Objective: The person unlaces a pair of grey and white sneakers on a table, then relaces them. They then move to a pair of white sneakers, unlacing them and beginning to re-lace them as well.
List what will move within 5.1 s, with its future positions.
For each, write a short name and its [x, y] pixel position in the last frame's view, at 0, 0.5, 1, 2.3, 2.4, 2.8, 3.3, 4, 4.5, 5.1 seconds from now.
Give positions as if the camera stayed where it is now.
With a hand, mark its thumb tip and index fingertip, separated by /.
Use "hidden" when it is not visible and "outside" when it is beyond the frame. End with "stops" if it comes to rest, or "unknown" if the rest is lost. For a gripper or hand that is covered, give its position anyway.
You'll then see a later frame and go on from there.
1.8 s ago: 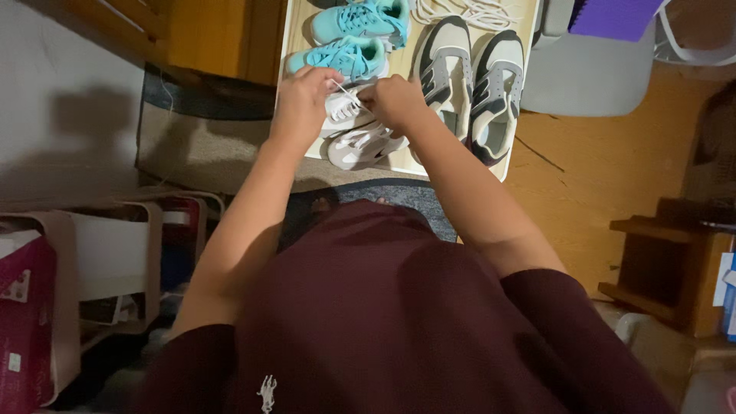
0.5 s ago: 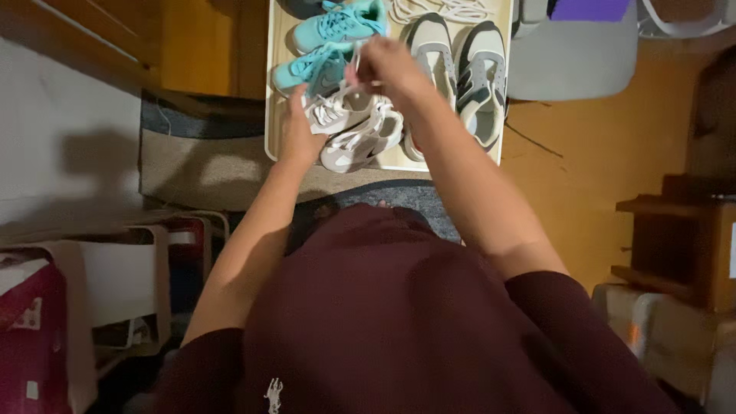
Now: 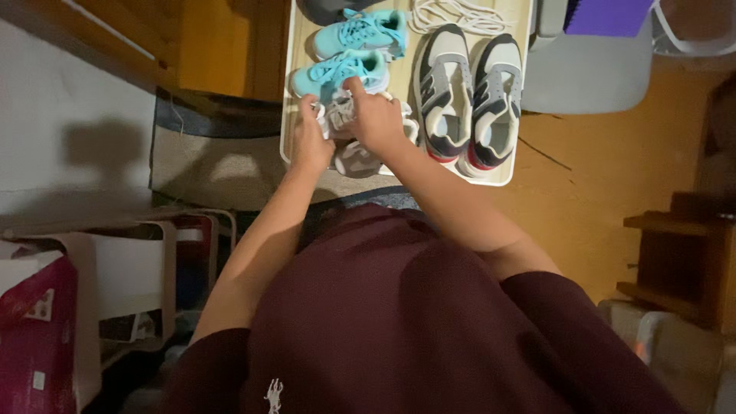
white shoelace: [342, 110] [343, 104] [351, 89] [383, 100] [354, 105] [340, 112] [339, 117] [345, 115] stops
left hand: [328, 140]/[311, 97] [337, 139]/[314, 93] [335, 135]/[315, 94] [330, 132]/[325, 107] [329, 133]/[326, 108] [329, 135]/[327, 114] [328, 132]/[329, 114] [334, 133]/[330, 113] [332, 132]/[328, 112] [332, 139]/[327, 104]
right hand: [348, 124]/[353, 98] [355, 97]/[355, 90] [363, 91]/[367, 61] [412, 52]/[405, 40] [372, 72]/[363, 67] [352, 104]/[349, 104] [354, 109]/[356, 104] [354, 110]/[367, 109] [355, 94]/[355, 105] [333, 74]/[328, 73]

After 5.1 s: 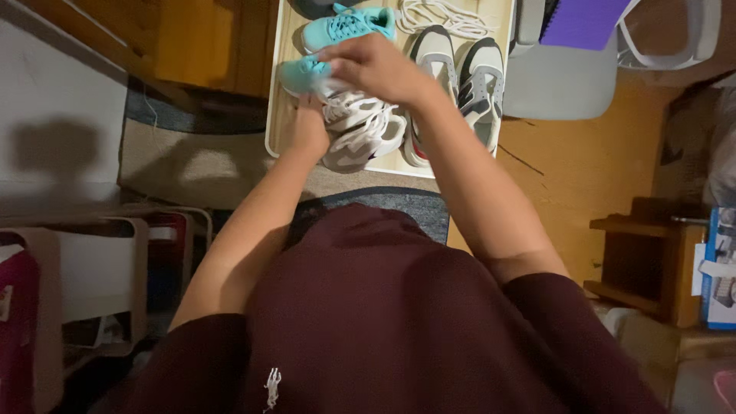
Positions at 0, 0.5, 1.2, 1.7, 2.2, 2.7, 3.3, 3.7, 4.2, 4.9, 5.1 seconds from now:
white shoelace: [348, 108] [338, 106] [337, 105] [343, 104] [344, 105] [333, 99] [340, 104] [335, 112] [335, 115] [337, 113] [342, 113]
left hand: [326, 134]/[323, 100] [325, 133]/[329, 99] [328, 135]/[329, 106] [326, 131]/[329, 107] [331, 133]/[329, 107] [324, 130]/[328, 105] [326, 135]/[328, 111] [325, 136]/[328, 117] [323, 132]/[328, 115] [333, 123]/[338, 106] [328, 130]/[334, 107]
right hand: [334, 67]/[329, 66] [351, 117]/[353, 108] [359, 90]/[355, 100] [384, 86]/[380, 93] [389, 81]/[389, 78] [343, 98]/[341, 94] [358, 87]/[355, 75] [346, 102]/[347, 98] [343, 108]/[336, 107] [346, 127]/[356, 112] [349, 117]/[358, 115]

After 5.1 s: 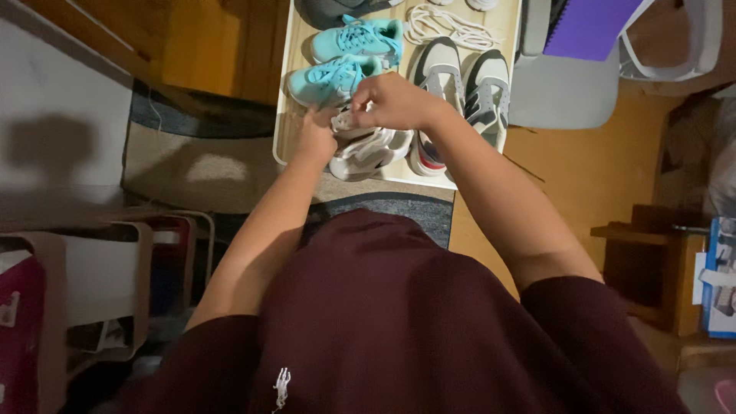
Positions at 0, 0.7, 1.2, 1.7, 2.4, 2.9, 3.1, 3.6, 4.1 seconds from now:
small white sneaker: [350, 122] [349, 117] [356, 114] [339, 119] [347, 118] [352, 115] [335, 118] [336, 123] [324, 126]
white shoelace: [346, 117] [352, 115] [350, 93] [336, 111] [343, 103] [346, 94] [339, 95] [371, 72] [364, 78]
left hand: [330, 134]/[336, 112] [338, 135]/[336, 109] [325, 133]/[334, 107] [322, 136]/[329, 113] [328, 136]/[329, 111] [317, 131]/[327, 110] [319, 131]/[329, 103] [317, 135]/[319, 121] [315, 137]/[316, 114]
right hand: [353, 122]/[362, 120] [373, 121]/[369, 125] [361, 56]/[362, 42] [343, 118]/[339, 114] [365, 98]/[359, 109] [373, 52]/[381, 19] [339, 106]/[342, 101] [337, 106]/[338, 104] [326, 129]/[334, 118]

